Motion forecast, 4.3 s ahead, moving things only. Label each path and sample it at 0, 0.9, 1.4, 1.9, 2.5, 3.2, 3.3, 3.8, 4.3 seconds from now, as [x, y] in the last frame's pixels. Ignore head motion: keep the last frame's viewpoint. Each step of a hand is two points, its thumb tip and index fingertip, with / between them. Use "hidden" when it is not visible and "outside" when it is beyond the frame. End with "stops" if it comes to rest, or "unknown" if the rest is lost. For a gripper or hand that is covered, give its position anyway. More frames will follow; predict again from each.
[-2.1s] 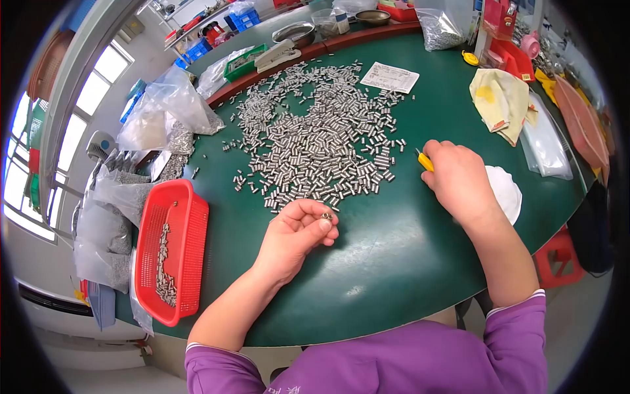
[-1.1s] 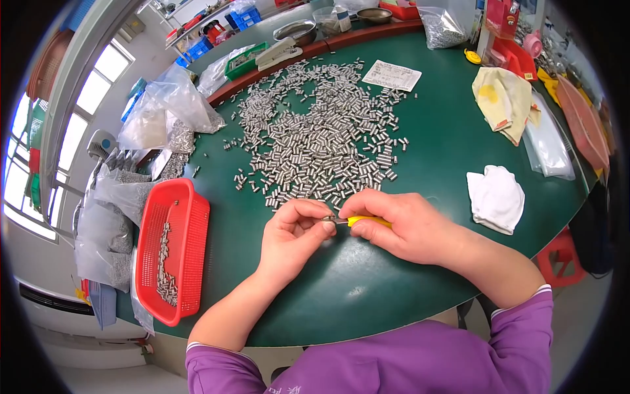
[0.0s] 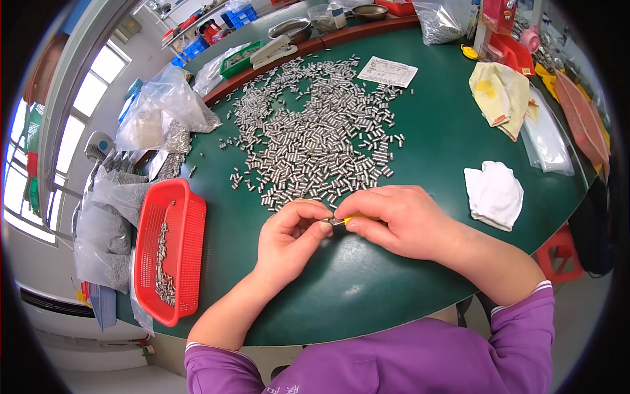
yellow utility knife: [358, 219] [404, 168] [351, 217] [345, 219] [354, 219] [403, 176] [403, 169] [350, 212] [355, 216]
small bunch of metal sleeves: [327, 221] [339, 238] [325, 218] [326, 217] [324, 219] [329, 234] [331, 234] [326, 215] [324, 219]
left hand: [327, 226]/[326, 215] [337, 239]/[338, 237] [327, 226]/[320, 217] [322, 223]/[314, 220] [321, 224]/[314, 221] [331, 238]/[324, 232] [331, 236]/[326, 232] [321, 220]/[327, 210] [321, 221]/[322, 212]
right hand: [352, 225]/[346, 216] [364, 232]/[358, 232] [352, 218]/[344, 213] [347, 218]/[339, 215] [343, 228]/[341, 212] [359, 234]/[349, 230] [360, 232]/[352, 230] [352, 221]/[345, 207] [348, 225]/[346, 214]

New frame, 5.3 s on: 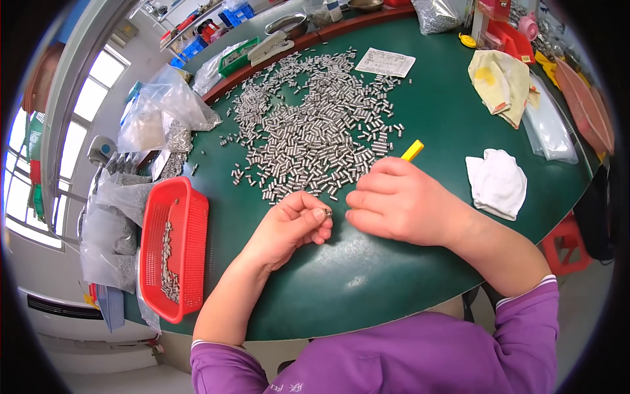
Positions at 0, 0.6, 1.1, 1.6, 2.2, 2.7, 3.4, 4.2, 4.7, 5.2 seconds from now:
yellow utility knife: [411, 154] [388, 184] [367, 210] [361, 185] [432, 183] [375, 222] [376, 224] [377, 238] stops
small bunch of metal sleeves: [328, 212] [326, 209] [324, 214] [328, 217] [320, 209] [321, 209] [327, 208] [325, 211] [326, 217] [339, 225]
left hand: [320, 209]/[323, 211] [326, 218]/[318, 206] [325, 218]/[319, 207] [318, 214]/[326, 213] [310, 198]/[322, 215] [310, 198]/[324, 218] [318, 205]/[327, 208] [319, 213]/[326, 203] [319, 222]/[321, 209] [334, 229]/[334, 219]

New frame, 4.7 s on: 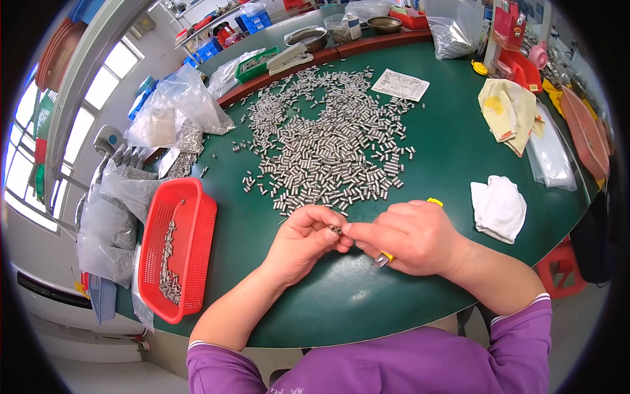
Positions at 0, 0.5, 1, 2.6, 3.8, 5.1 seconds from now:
yellow utility knife: [388, 256] [383, 254] [436, 212] [423, 136] [453, 157] [453, 157]
small bunch of metal sleeves: [337, 230] [348, 239] hidden hidden [336, 235] [341, 247]
left hand: [330, 235]/[333, 223] [343, 243]/[344, 233] [149, 191]/[159, 181] [321, 235]/[321, 225] [334, 241]/[315, 195] [343, 252]/[325, 200]
right hand: [365, 241]/[351, 231] [364, 252]/[366, 236] [375, 246]/[378, 231] [432, 128]/[437, 106] [415, 205]/[398, 183] [374, 251]/[374, 244]

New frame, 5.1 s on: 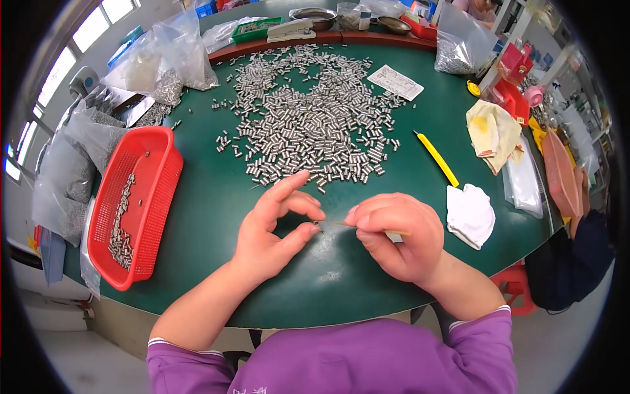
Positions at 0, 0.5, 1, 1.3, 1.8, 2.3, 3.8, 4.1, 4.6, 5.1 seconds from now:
small bunch of metal sleeves: [316, 224] [289, 188] hidden hidden hidden hidden hidden hidden hidden hidden
thin wooden toothpick: [341, 225] [325, 230] hidden hidden hidden hidden hidden hidden hidden hidden
left hand: [314, 230]/[309, 171] [285, 191]/[284, 181] [282, 197]/[281, 186] [299, 209]/[294, 198] [294, 216]/[297, 209] [297, 217]/[296, 210] [305, 210]/[308, 193] [317, 202]/[325, 190] [321, 212]/[330, 182] [316, 208]/[325, 170]
right hand: [355, 231]/[361, 222] [327, 234]/[324, 226] [504, 230]/[513, 223] unknown

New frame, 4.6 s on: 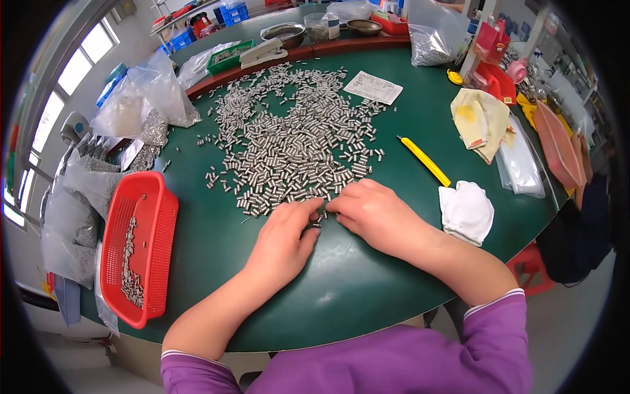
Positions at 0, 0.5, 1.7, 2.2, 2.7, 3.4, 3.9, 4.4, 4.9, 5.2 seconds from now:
yellow utility knife: [425, 161] [425, 161] [425, 161] [425, 161] [425, 161] [417, 143] [359, 205] [348, 216] [343, 216] [339, 217]
small bunch of metal sleeves: hidden hidden [327, 217] [320, 215] [328, 216] [317, 208] [311, 210] [312, 214] stops
left hand: [314, 233]/[318, 203] [308, 229]/[311, 192] [307, 227]/[312, 187] [313, 226]/[309, 182] [320, 214]/[320, 200] [309, 212]/[312, 203] [304, 213]/[310, 207] [308, 218]/[308, 206] stops
right hand: [342, 222]/[333, 210] [338, 222]/[334, 213] [341, 210]/[338, 197] [335, 211]/[332, 199] [330, 218]/[324, 207] [418, 155]/[421, 134] [357, 220]/[344, 194] [345, 225]/[328, 203] stops

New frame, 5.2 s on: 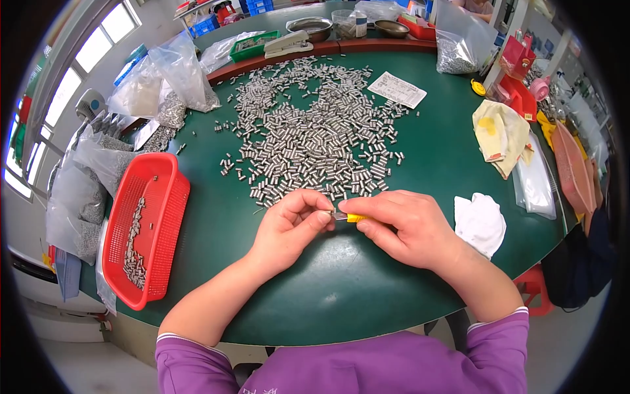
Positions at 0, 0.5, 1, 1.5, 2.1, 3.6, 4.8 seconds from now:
yellow utility knife: [356, 218] [352, 221] [375, 215] [352, 214] [351, 221] stops
left hand: [325, 214]/[328, 207] [326, 216]/[331, 216] [327, 215]/[331, 226] [329, 217]/[331, 207] [325, 215]/[330, 219] stops

